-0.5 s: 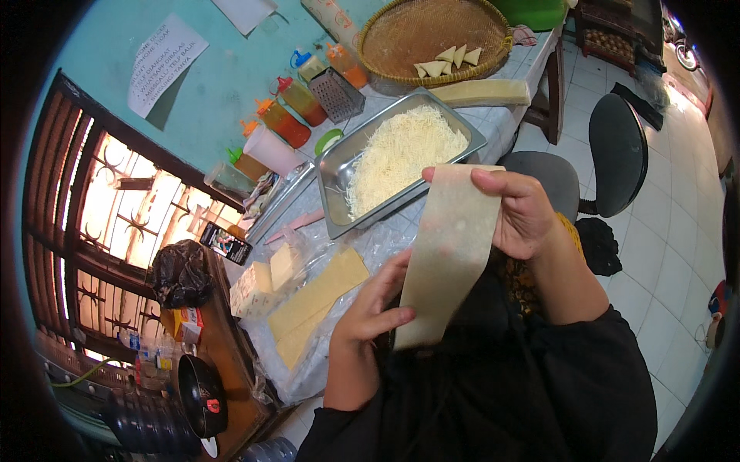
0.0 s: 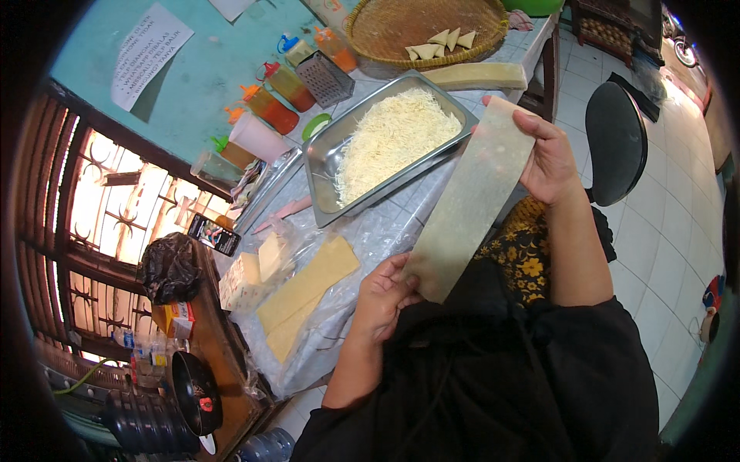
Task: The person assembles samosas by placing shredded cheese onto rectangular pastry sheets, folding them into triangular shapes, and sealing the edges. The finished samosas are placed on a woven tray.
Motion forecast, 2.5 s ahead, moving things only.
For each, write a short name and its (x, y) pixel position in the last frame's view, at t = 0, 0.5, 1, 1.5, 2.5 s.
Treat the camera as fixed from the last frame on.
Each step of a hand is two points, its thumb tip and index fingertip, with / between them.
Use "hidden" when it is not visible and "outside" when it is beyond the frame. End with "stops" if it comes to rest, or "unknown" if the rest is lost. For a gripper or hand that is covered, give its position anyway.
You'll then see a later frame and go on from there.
thin rectangular pastry sheet: (471, 199) (449, 203) (416, 245) (415, 251) (410, 266)
left hand: (416, 279)/(416, 257) (365, 263)/(371, 253) (347, 253)/(349, 238) (373, 275)/(385, 214) (363, 248)/(405, 226)
right hand: (522, 112)/(485, 101) (514, 127)/(497, 115) (453, 201)/(428, 196) (419, 226)/(404, 211) (418, 243)/(403, 226)

